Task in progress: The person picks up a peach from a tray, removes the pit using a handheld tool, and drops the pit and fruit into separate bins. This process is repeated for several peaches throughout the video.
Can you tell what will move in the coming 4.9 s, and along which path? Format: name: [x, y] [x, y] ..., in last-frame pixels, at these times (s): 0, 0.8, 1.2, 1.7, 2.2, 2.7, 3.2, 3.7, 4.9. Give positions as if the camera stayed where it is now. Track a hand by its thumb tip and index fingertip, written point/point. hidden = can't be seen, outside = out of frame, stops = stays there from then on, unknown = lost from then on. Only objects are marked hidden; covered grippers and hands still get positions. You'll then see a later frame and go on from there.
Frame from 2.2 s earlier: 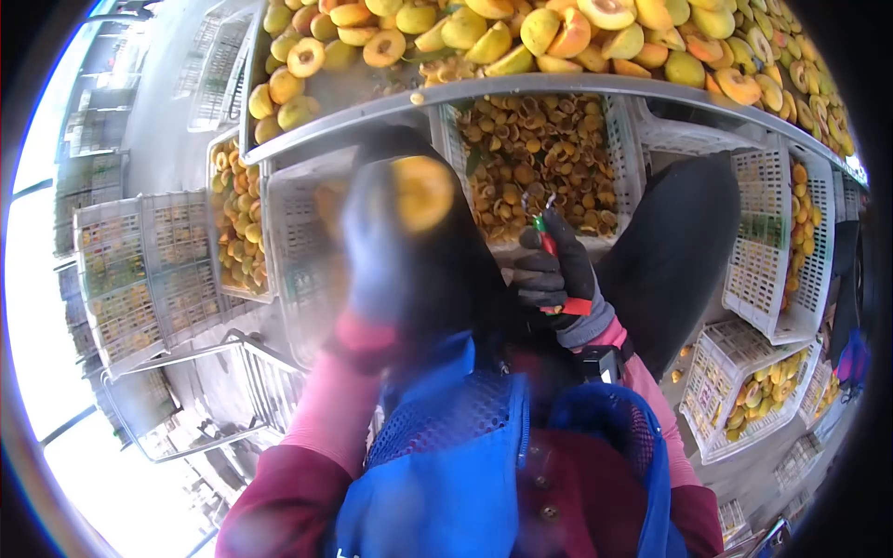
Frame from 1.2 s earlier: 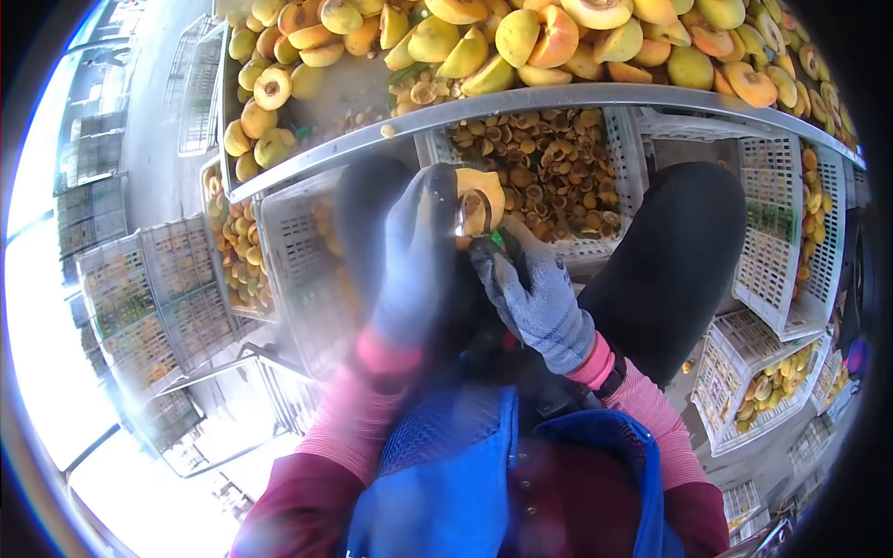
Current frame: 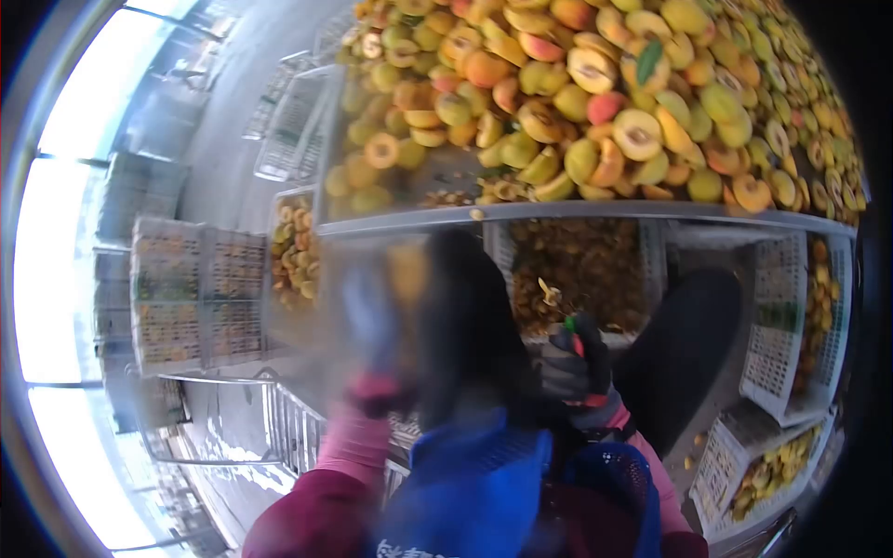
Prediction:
red and green pitting tool: [571, 328] [560, 297] [542, 309] [552, 332] [556, 332] [551, 349] [569, 327] [567, 301] [547, 344]
yellow peach half: [381, 149] [439, 186] [535, 278] [553, 303] [557, 303] [564, 310] hidden hidden hidden
yellow peach half: hidden [415, 158] [415, 158] [415, 158] [415, 158] [415, 158] [415, 158] [443, 142] [540, 289]
left hand: [424, 272]/[416, 256] [445, 190]/[437, 180] [534, 271]/[531, 248] [544, 289]/[547, 277] [541, 289]/[545, 277] [555, 290]/[561, 282] [381, 232]/[373, 227] [433, 184]/[431, 166] [546, 292]/[554, 274]
right hand: [585, 317]/[569, 343] [561, 294]/[545, 304] [533, 321]/[539, 294] [544, 346]/[546, 324] [543, 344]/[551, 320] [562, 330]/[542, 362] [578, 313]/[562, 343] [576, 283]/[550, 304] [555, 324]/[530, 354]

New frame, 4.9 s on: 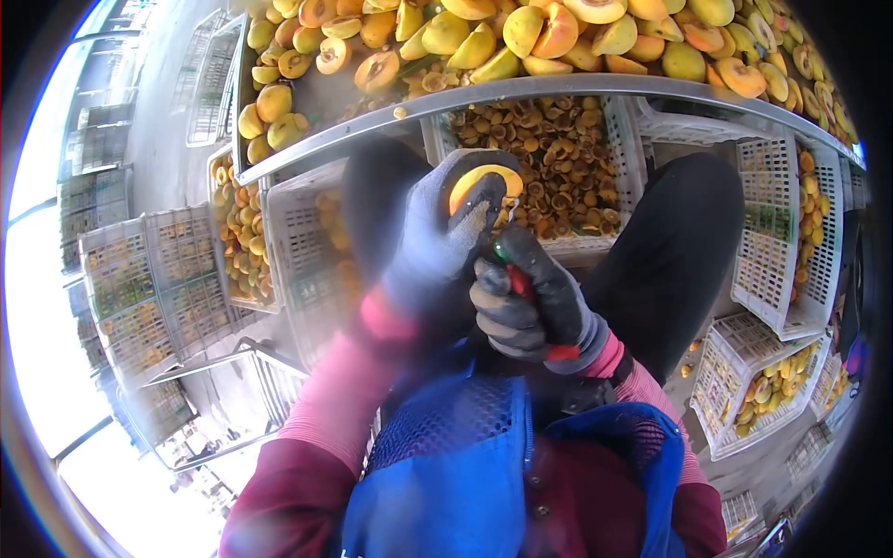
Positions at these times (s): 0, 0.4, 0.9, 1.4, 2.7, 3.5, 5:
red and green pitting tool: [507, 259] [531, 235] [524, 225] [493, 209] [536, 231] [504, 219] [490, 229]
yellow peach half: [486, 187] [460, 213] hidden hidden hidden hidden hidden
yellow peach half: [377, 70] [377, 70] [378, 55] [471, 172] [457, 221] hidden hidden
yellow peach half: [332, 56] [332, 56] [332, 56] [332, 56] [332, 56] hidden [478, 193]
left hand: [494, 189]/[503, 165] [410, 195]/[427, 177] [385, 65]/[360, 64] [457, 162]/[461, 148] [425, 202]/[444, 186] [336, 64]/[309, 58] [458, 201]/[457, 173]
right hand: [514, 231]/[485, 277] [533, 215]/[520, 263] [529, 196]/[506, 226] [483, 222]/[484, 197] [543, 208]/[538, 263] [504, 189]/[485, 217] [482, 244]/[488, 218]

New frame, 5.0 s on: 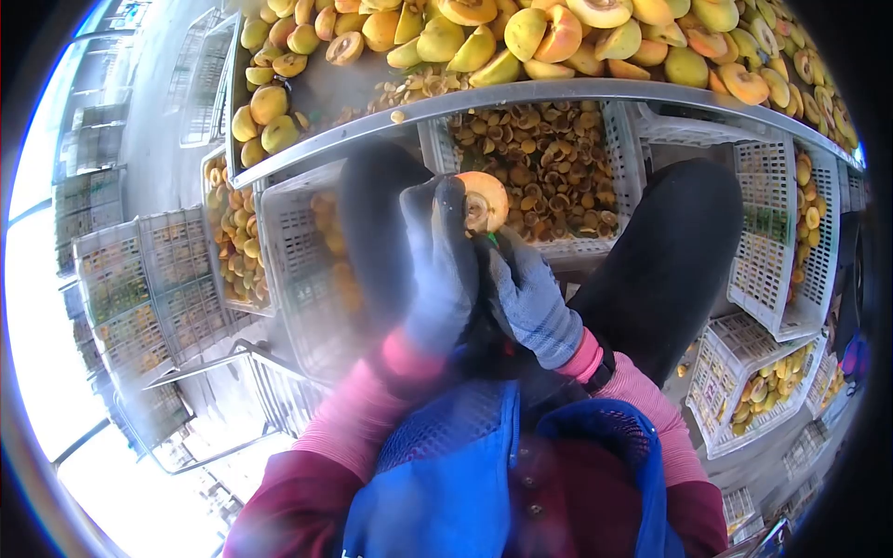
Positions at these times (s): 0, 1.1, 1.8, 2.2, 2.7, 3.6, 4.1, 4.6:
red and green pitting tool: [491, 239] [488, 275] [516, 238] [527, 217] [493, 226] [521, 285] [505, 287] [551, 266]
yellow peach half: [480, 202] [476, 235] hidden hidden hidden hidden hidden hidden
yellow peach half: [345, 49] [345, 49] [345, 49] [341, 40] [474, 190] [510, 238] [484, 229] [473, 241]
left hand: [459, 210]/[457, 181] [479, 223]/[479, 195] [288, 103]/[274, 104] [349, 45]/[335, 34] [449, 172]/[462, 167] [498, 215]/[511, 214] [490, 220]/[488, 205] [456, 224]/[448, 204]
right hand: [484, 254]/[489, 227] [494, 249]/[488, 295] [520, 217]/[497, 234] [530, 198]/[506, 209] [488, 249]/[495, 204] [527, 261]/[525, 313] [512, 262]/[510, 310] [553, 250]/[556, 299]

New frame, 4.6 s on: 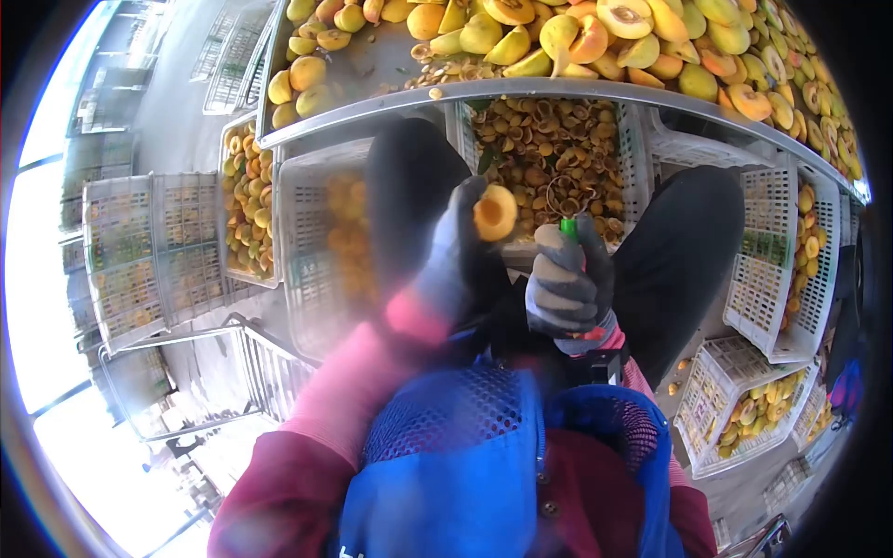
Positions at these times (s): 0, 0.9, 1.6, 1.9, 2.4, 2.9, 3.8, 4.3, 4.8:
red and green pitting tool: [569, 230] [550, 226] [561, 199] [566, 171] [534, 218] [538, 230] [561, 220] [543, 219] [573, 158]
yellow peach half: hidden hidden [472, 30] [526, 162] [522, 184] [534, 192] [480, 199] hidden hidden
yellow peach half: hidden hidden hidden [449, 65] [449, 65] [449, 65] [449, 65] [453, 63] [532, 155]
left hand: [480, 195]/[473, 178] outside [460, 30]/[457, 3] [513, 140]/[521, 122] [506, 177]/[498, 149] [519, 172]/[526, 166] [453, 178]/[470, 178] [457, 73]/[417, 59] [524, 175]/[512, 117]
right hand: [571, 218]/[572, 259] [553, 191]/[536, 218] [565, 182]/[546, 187] [550, 173]/[539, 176] [528, 239]/[536, 208] [525, 251]/[532, 222] [566, 208]/[552, 243] [554, 200]/[534, 224] [550, 171]/[533, 167]

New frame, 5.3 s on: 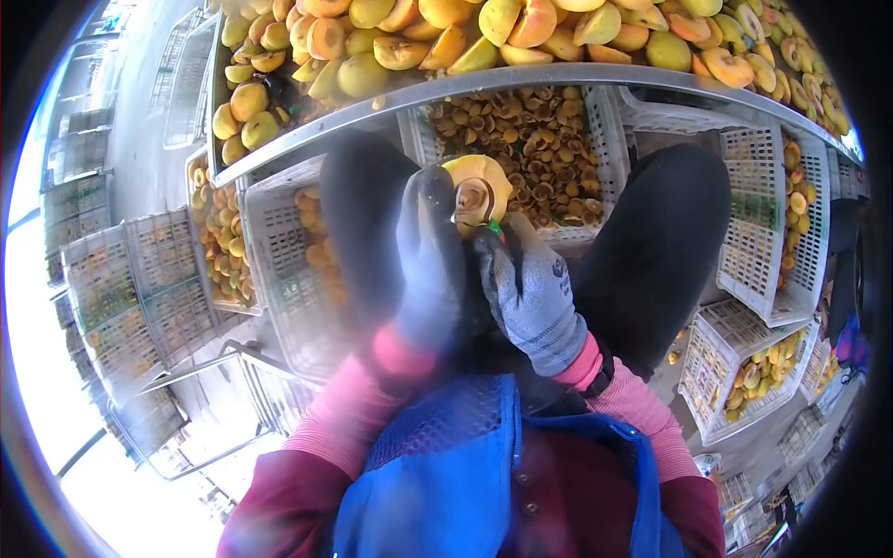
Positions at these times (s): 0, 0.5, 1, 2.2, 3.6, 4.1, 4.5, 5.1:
red and green pitting tool: [494, 229] [496, 242] [497, 270] [505, 254] [508, 184] [476, 241] [493, 239] [512, 243]
yellow peach half: [476, 191] [486, 201] [496, 218] [395, 228] hidden hidden hidden hidden
yellow peach half: [363, 75] [363, 75] [363, 75] [363, 75] [459, 193] [454, 198] [484, 196] [374, 209]
left hand: [450, 199]/[445, 169] [469, 211]/[458, 179] [467, 192]/[494, 198] [347, 215]/[355, 195] [439, 169]/[447, 157] [408, 189]/[441, 183] [445, 180]/[461, 171] [318, 200]/[351, 186]
right hand: [489, 252]/[503, 216] [488, 267]/[490, 234] [509, 243]/[485, 294] [516, 232]/[502, 269] [482, 214]/[489, 192] [473, 261]/[481, 245] [483, 274]/[486, 233] [526, 221]/[512, 267]

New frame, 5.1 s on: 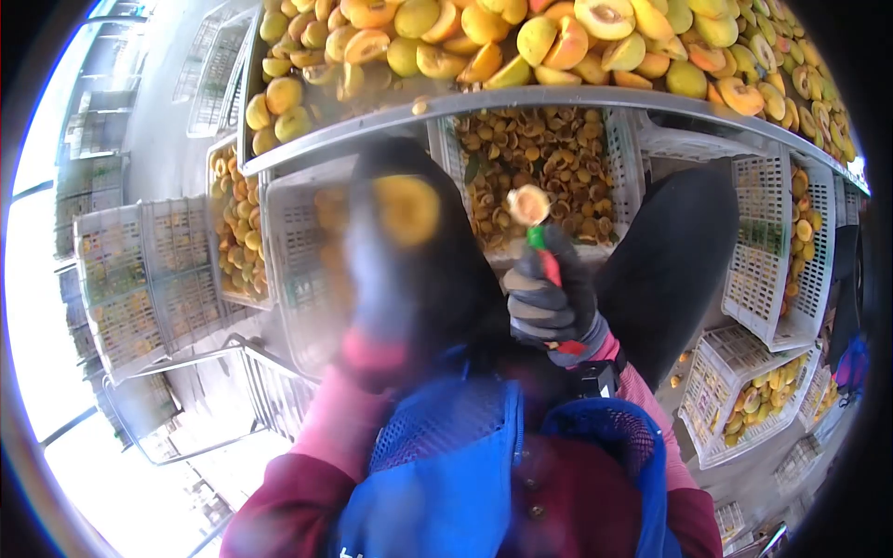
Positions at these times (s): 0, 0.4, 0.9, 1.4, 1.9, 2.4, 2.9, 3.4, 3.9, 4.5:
red and green pitting tool: [540, 247] [517, 235] [532, 204] [521, 175] [531, 210] [535, 198] [524, 242] [535, 241] [526, 251] [531, 254]
yellow peach half: [441, 63] [441, 63] [438, 59] [474, 140] [473, 180] [473, 210] [488, 210] [508, 202] [512, 215] [519, 217]
peach pit: [527, 205] [506, 197] [527, 160] hidden hidden hidden hidden hidden hidden hidden
left hand: [356, 193]/[387, 184] [431, 61]/[397, 74] [450, 65]/[410, 76] [472, 142]/[474, 108] [474, 169]/[462, 146] [486, 204]/[481, 168] [485, 207]/[465, 175] [480, 187]/[499, 178] [481, 192]/[500, 188] [487, 194]/[504, 193]
right hand: [553, 228]/[540, 268] [528, 213]/[507, 240] [548, 179]/[515, 219] [531, 174]/[504, 174] [544, 192]/[509, 225] [517, 224]/[519, 191] [517, 258]/[522, 229] [513, 251]/[519, 229] [521, 268]/[529, 236] [521, 272]/[531, 238]

